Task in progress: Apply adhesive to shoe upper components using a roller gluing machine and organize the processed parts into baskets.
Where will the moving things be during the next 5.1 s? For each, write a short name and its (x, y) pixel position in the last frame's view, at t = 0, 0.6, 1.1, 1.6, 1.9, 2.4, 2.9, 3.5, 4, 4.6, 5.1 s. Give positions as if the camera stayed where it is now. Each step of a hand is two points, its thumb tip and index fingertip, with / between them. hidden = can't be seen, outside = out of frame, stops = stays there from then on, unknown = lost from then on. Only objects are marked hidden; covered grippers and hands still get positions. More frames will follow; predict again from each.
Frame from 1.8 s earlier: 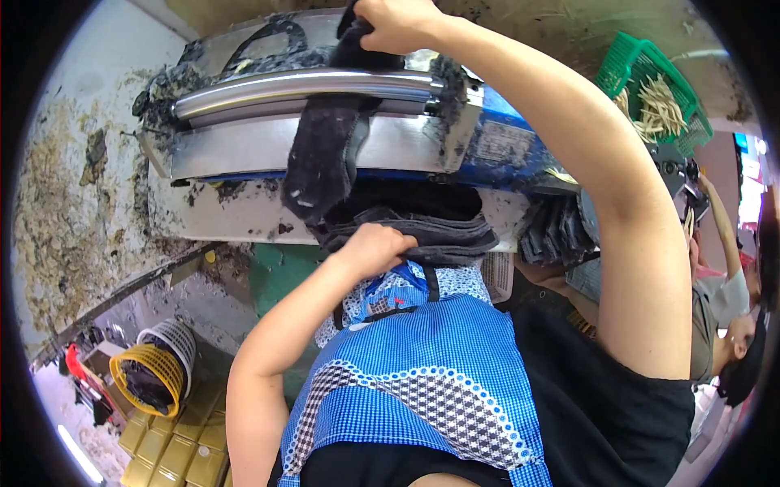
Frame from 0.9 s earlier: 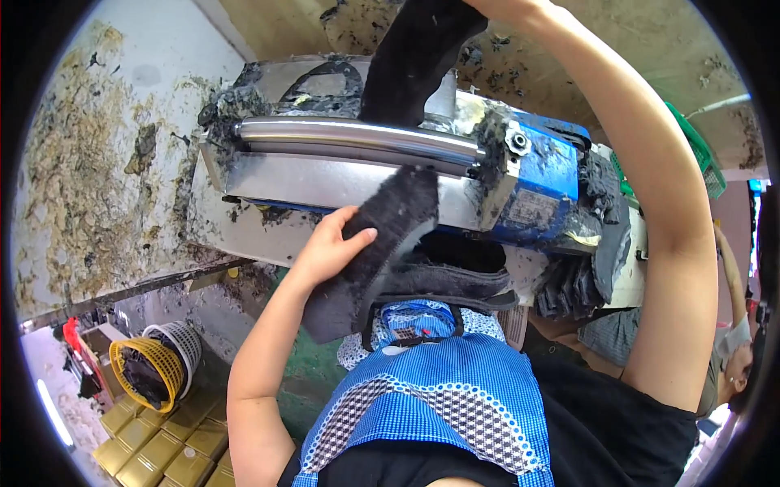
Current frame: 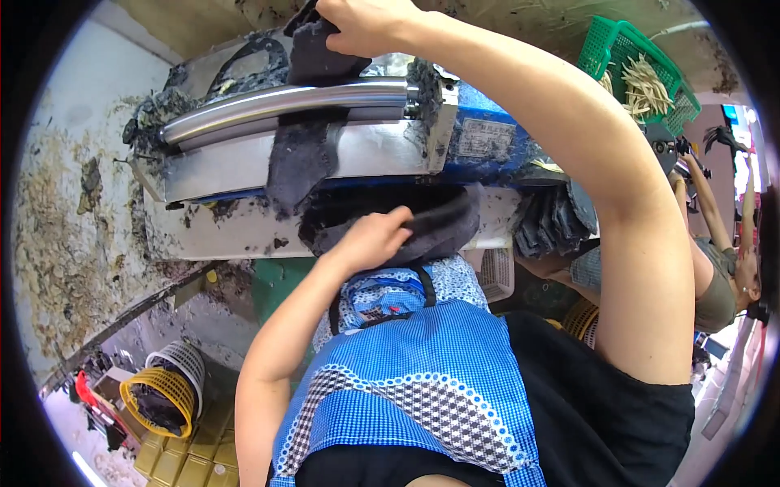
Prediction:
black shoe upper piece: (307, 140) (292, 20) outside (332, 25) (336, 20) hidden hidden hidden hidden hidden hidden
black shoe upper piece: (420, 229) (379, 216) (340, 205) (346, 179) (338, 153) hidden hidden hidden hidden hidden hidden
bunch of black shoe upper pieces: (302, 18) hidden hidden hidden hidden (294, 71) (308, 92) (622, 139) (598, 156) hidden hidden
black shoe upper piece: hidden hidden hidden hidden hidden hidden hidden hidden (430, 238) (325, 161) (306, 144)
left hand: (403, 235)/(402, 226) (349, 230)/(349, 213) (319, 165)/(324, 171) (324, 160)/(328, 134) (295, 206)/(288, 181) (266, 126)/(295, 119) (284, 96)/(315, 89) (495, 196)/(498, 162) (388, 249)/(392, 229) (308, 198)/(299, 182) (395, 240)/(397, 228)
right hand: (339, 37)/(342, 22) outside outside (356, 49)/(364, 45) (357, 66)/(366, 59) (337, 156)/(340, 144) (366, 208)/(373, 196) (611, 214)/(611, 196) (588, 184)/(601, 158) (300, 72)/(346, 78) (331, 46)/(323, 33)

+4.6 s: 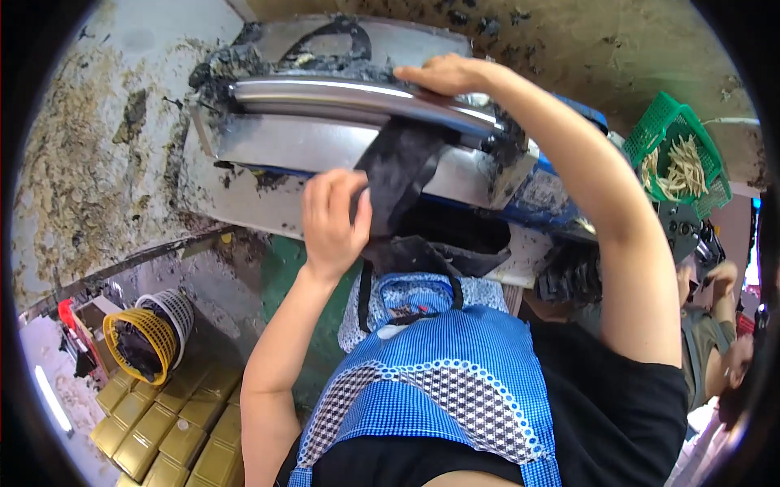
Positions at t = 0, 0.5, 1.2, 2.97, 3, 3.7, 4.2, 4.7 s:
black shoe upper piece: (396, 170) (380, 148) (413, 19) hidden hidden hidden hidden hidden
black shoe upper piece: hidden (459, 268) (383, 226) (417, 20) (414, 19) (422, 40) (387, 18) outside
black shoe upper piece: hidden hidden hidden (389, 223) (388, 219) (387, 158) (425, 56) (619, 16)
black shoe upper piece: hidden hidden hidden hidden hidden hidden (437, 261) (418, 270)
left hand: (370, 201)/(367, 183) (432, 257)/(437, 246) (379, 224)/(374, 180) (372, 220)/(382, 189) (376, 214)/(386, 183) (418, 255)/(425, 235) (422, 246)/(429, 205) (393, 274)/(409, 263)
right hand: (389, 75)/(425, 91) (429, 61)/(423, 44) outside outside outside (443, 60)/(442, 41) (469, 16)/outside unknown

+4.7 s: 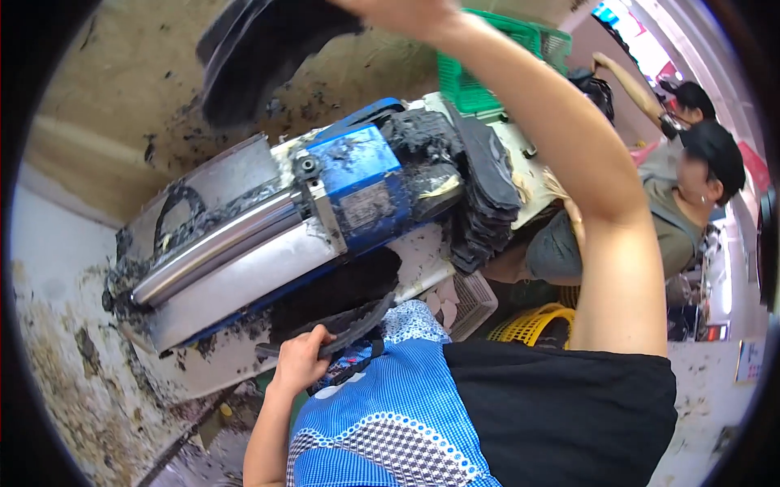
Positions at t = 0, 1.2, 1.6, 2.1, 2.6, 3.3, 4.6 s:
black shoe upper piece: (341, 335) (267, 281) (242, 281) (198, 190) (205, 157) (176, 200) hidden
black shoe upper piece: hidden (314, 323) (306, 341) (273, 333) (258, 281) (223, 226) hidden
black shoe upper piece: hidden (314, 294) (314, 294) (314, 294) (314, 294) (338, 306) (248, 279)
left hand: (326, 352)/(329, 336) (266, 338)/(248, 329) (352, 328)/(353, 319) (272, 318)/(266, 306) (263, 295)/(246, 284) (359, 314)/(353, 296) (348, 306)/(344, 289)
right hand: outside (218, 213)/(240, 193) (232, 193)/(225, 187) (191, 129)/(194, 121) (209, 116)/(207, 111) (217, 169)/(212, 154) (239, 182)/(230, 169)

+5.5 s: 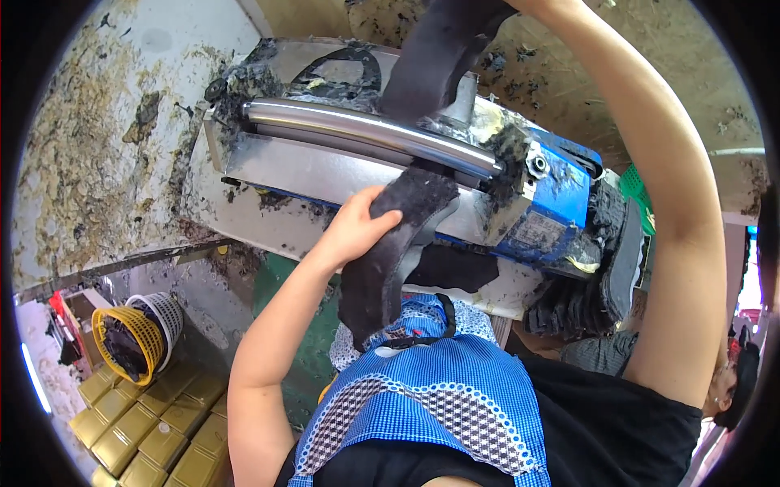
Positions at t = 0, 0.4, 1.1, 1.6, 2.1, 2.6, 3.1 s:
black shoe upper piece: (439, 55) (412, 78) (400, 69) outside hidden hidden hidden
black shoe upper piece: (388, 250) (393, 209) (448, 142) (554, 81) (644, 263) (639, 232) (639, 232)
black shoe upper piece: (448, 268) (448, 268) (431, 295) (435, 325) (479, 289) (394, 244) (405, 202)
left hand: (397, 217)/(393, 204) (375, 279)/(379, 265) (409, 294)/(421, 286) (388, 321)/(418, 311) (413, 301)/(431, 278) (389, 226)/(381, 201) (360, 298)/(359, 288)
right hand: outside (441, 114)/(449, 113) (463, 84)/(465, 75) (631, 52)/(645, 38) (600, 308)/(601, 287) (470, 131)/(483, 120) (435, 122)/(439, 115)

